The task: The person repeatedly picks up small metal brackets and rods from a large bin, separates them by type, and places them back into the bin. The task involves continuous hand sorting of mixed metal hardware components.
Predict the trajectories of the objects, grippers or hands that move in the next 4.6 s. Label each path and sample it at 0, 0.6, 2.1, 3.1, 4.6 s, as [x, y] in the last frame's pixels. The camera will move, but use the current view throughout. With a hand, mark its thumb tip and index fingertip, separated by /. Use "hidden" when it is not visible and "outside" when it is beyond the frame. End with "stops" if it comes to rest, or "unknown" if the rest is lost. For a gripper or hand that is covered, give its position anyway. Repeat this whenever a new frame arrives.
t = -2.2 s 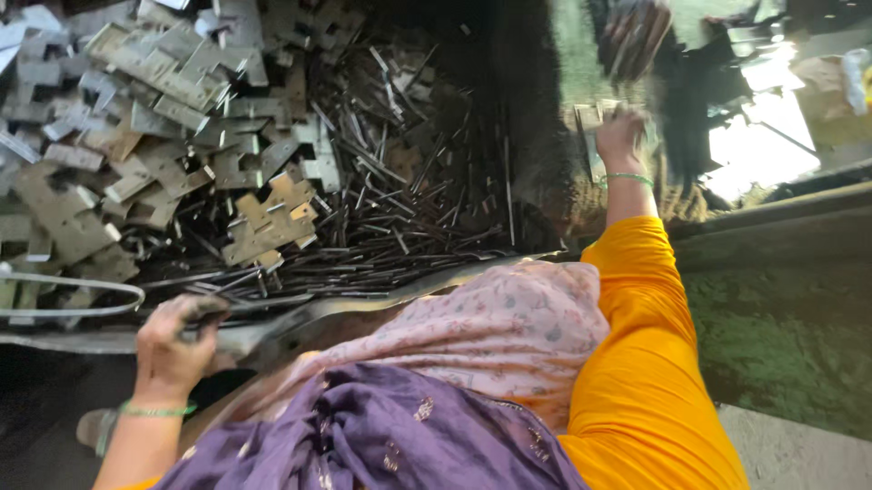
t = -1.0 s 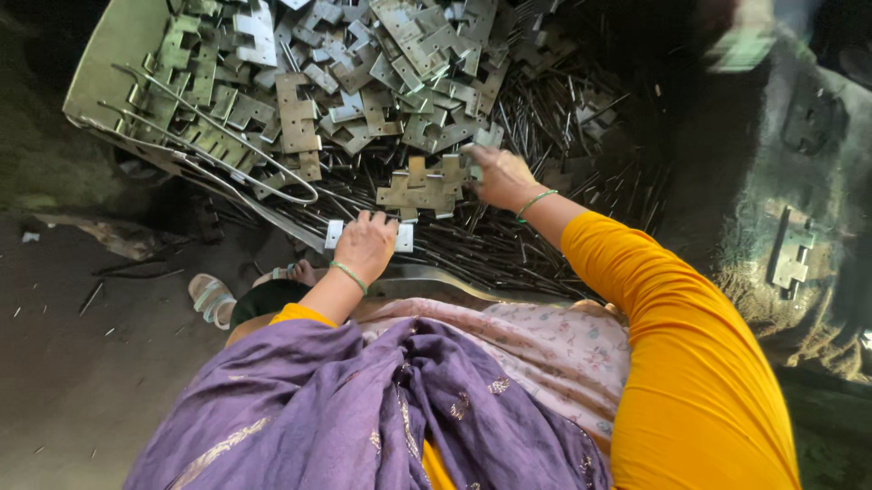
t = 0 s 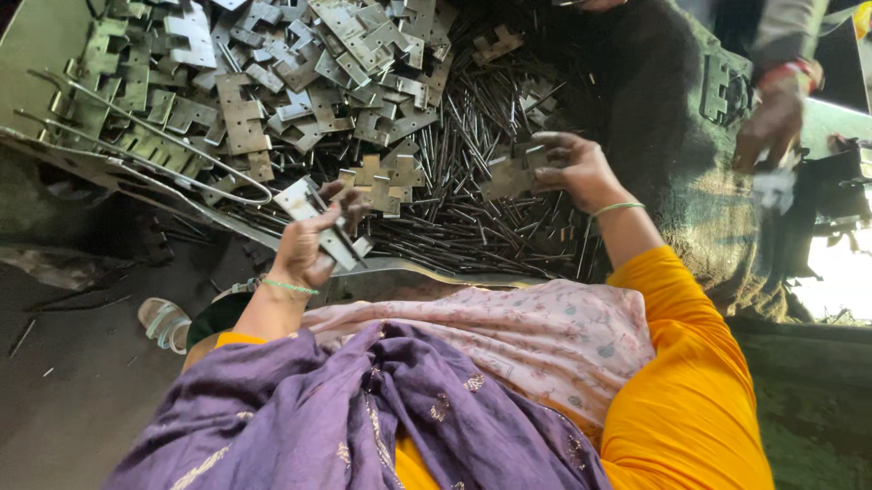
notched steel hinge plate: [320, 225] [389, 224] [716, 240] hidden hidden
notched steel hinge plate: [518, 170] [404, 236] [722, 248] hidden hidden
notched steel hinge plate: hidden hidden [337, 178] [419, 253] [762, 214]
notched steel hinge plate: hidden hidden hidden [516, 216] [764, 209]
left hand: [331, 205]/[336, 188] [361, 197]/[405, 202] [250, 158]/[293, 139] [423, 253]/[426, 249] [261, 221]/[251, 209]
right hand: [537, 169]/[533, 142] [434, 257]/[414, 234] [509, 206]/[493, 163] [543, 238]/[525, 210] [726, 217]/[755, 210]

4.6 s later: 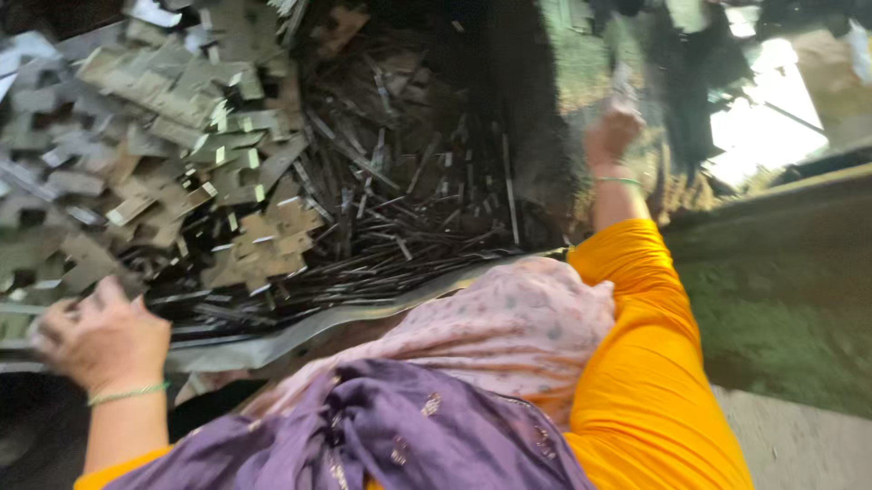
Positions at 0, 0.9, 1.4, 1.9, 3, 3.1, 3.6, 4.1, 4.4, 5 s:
notched steel hinge plate: [624, 95] [567, 126] [567, 126] [567, 126] hidden hidden hidden hidden hidden hidden
notched steel hinge plate: [624, 90] [574, 127] [574, 127] [574, 127] hidden hidden hidden hidden hidden hidden
notched steel hinge plate: [93, 265] outside [61, 371] [110, 348] [543, 73] [553, 102] [471, 191] stops
notched steel hinge plate: hidden [120, 325] [245, 274] [302, 241] [547, 74] [557, 104] [485, 187] stops
notched steel hinge plate: hidden hidden hidden hidden [99, 204] [95, 209] [113, 256] [78, 265] [242, 270] [294, 290]
notched steel hinge plate: hidden hidden hidden hidden hidden hidden [196, 257] [188, 259] [233, 173] [297, 285]
left hand: [138, 312]/[117, 306] [46, 335]/[13, 293] [191, 278]/[193, 269] [202, 285]/[204, 279] [165, 234]/[134, 220] [169, 246]/[139, 216] [120, 244]/[109, 237] [167, 269]/[162, 255] [262, 260]/[263, 256] [286, 254]/[314, 228]
right hand: [600, 108]/[621, 92] [282, 238]/[235, 223] [374, 195]/[341, 180] [401, 192]/[389, 191] [541, 89]/[552, 41] [558, 103]/[568, 59] [273, 216]/[236, 207] [248, 220]/[227, 205] [308, 135]/[302, 135] [346, 231]/[330, 238]

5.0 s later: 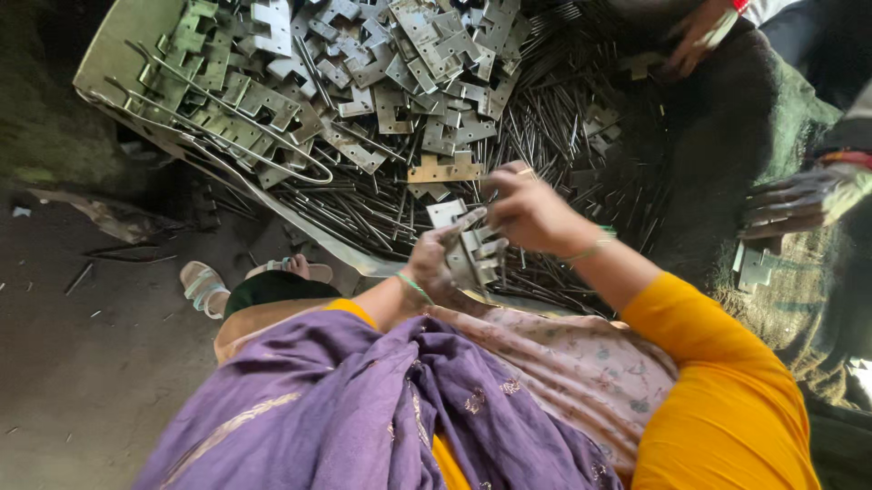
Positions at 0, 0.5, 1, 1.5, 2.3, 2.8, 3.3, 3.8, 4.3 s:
notched steel hinge plate: [458, 242] [543, 164] [746, 223] [757, 278] hidden hidden hidden hidden hidden
notched steel hinge plate: [477, 238] [548, 175] [750, 228] [761, 283] hidden hidden hidden hidden hidden
notched steel hinge plate: hidden hidden hidden [337, 129] [392, 149] [455, 220] [540, 174] [804, 276] [787, 303]
brass-toned hinge plate: [444, 169] [444, 169] [444, 169] [425, 172] [559, 237] [521, 189] [548, 189] [804, 279] [790, 310]
left hand: [453, 214]/[484, 209] [466, 219]/[466, 160] [379, 174]/[368, 153] [365, 144]/[315, 106] [383, 177]/[381, 162] [443, 193]/[462, 192] [489, 195]/[480, 164] [364, 136]/[346, 123] [402, 153]/[440, 174]
right hand: [506, 225]/[492, 223] [569, 203]/[563, 168] [698, 225]/[714, 207] [472, 189]/[438, 167] [582, 234]/[567, 212] [515, 229]/[511, 199] [561, 209]/[545, 174] [787, 293]/[813, 282] [717, 273]/[732, 252]

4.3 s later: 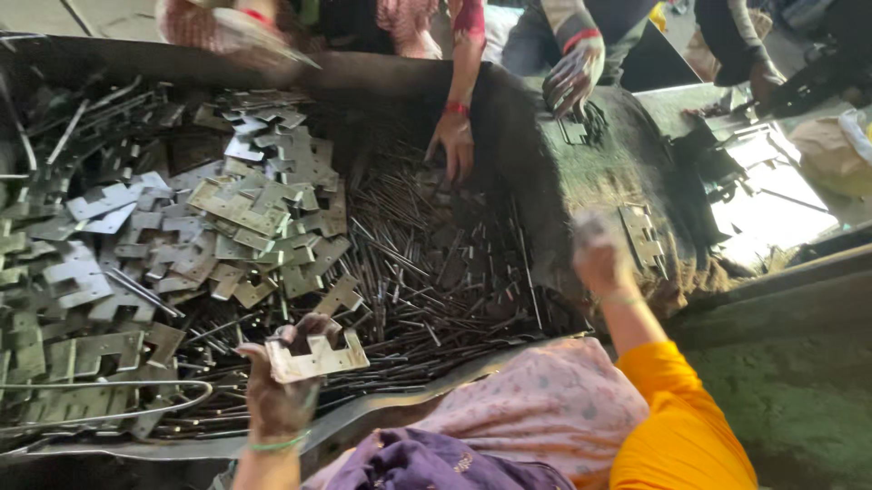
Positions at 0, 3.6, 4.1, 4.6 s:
right hand: [582, 245]/[581, 224] outside outside [572, 404]/[578, 385]

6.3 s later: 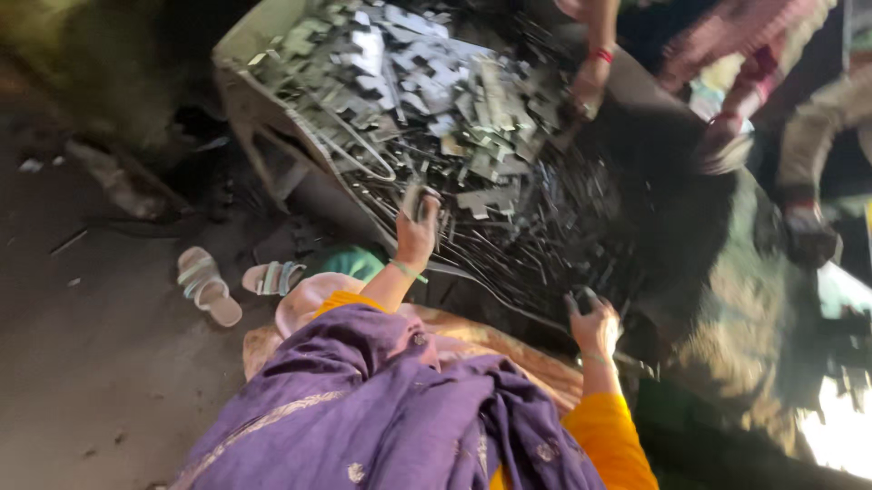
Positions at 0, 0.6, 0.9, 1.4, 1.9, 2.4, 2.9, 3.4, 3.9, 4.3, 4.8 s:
U-shaped metal wire rake: [341, 136] [304, 105] [303, 100] [311, 112] [409, 56] [395, 90] [428, 174] [438, 111] [363, 119] [518, 208] [625, 238]
notched steel hinge plate: [416, 201] [416, 222] [416, 232] [417, 249] [438, 255] [435, 248] [450, 255] [460, 250] [451, 245] [444, 241] [438, 239]
left hand: [438, 206]/[436, 198] [442, 251]/[446, 244] [447, 253]/[450, 245] [444, 265]/[450, 254] [450, 264]/[458, 252] [453, 264]/[463, 249] [458, 263]/[469, 248] [454, 256]/[468, 239] [434, 247]/[444, 239] [427, 250]/[445, 230] [422, 248]/[443, 227]
right hand: [565, 300]/[583, 287] [368, 160]/[368, 130] [371, 165]/[370, 131] [359, 166]/[354, 144] [421, 109]/[437, 70] [420, 151]/[429, 111] [496, 251]/[491, 202] [464, 180]/[473, 153] [414, 163]/[410, 150] [518, 249]/[521, 234] [624, 295]/[628, 290]

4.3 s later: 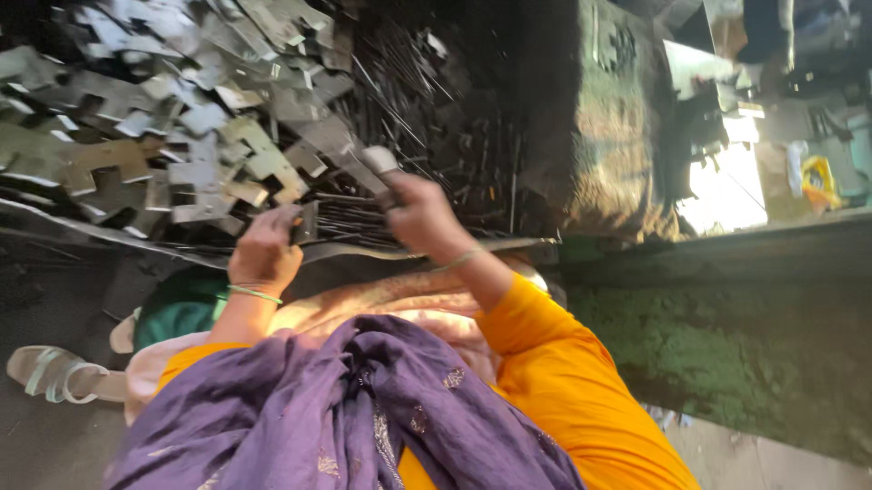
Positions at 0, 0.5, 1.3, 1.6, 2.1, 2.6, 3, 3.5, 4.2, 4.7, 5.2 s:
U-shaped metal wire rake: [347, 157] [467, 144] [470, 87] [455, 99] [432, 110] [392, 175] [348, 185] [442, 151] [329, 148] [480, 137] hidden
notched steel hinge plate: [302, 222] [293, 225] [294, 230] [299, 232] [297, 230] [279, 243] [286, 237] [294, 229] [294, 225] [298, 226] [289, 228]
left hand: [290, 241]/[294, 210] [282, 243]/[288, 210] [289, 247]/[295, 211] [293, 251]/[298, 213] [289, 249]/[293, 212] [280, 237]/[283, 219] [286, 230]/[290, 216] [284, 242]/[289, 213] [287, 223]/[290, 205] [287, 246]/[290, 213] [279, 240]/[285, 212]
right hand: [381, 195]/[376, 176] [508, 195]/[510, 188] [458, 91]/[453, 76] [458, 103]/[470, 86] [433, 113]/[443, 104] [363, 188]/[373, 166] [332, 207]/[331, 181] [450, 143]/[454, 146] [307, 143]/[328, 117] [474, 143]/[492, 140] unknown

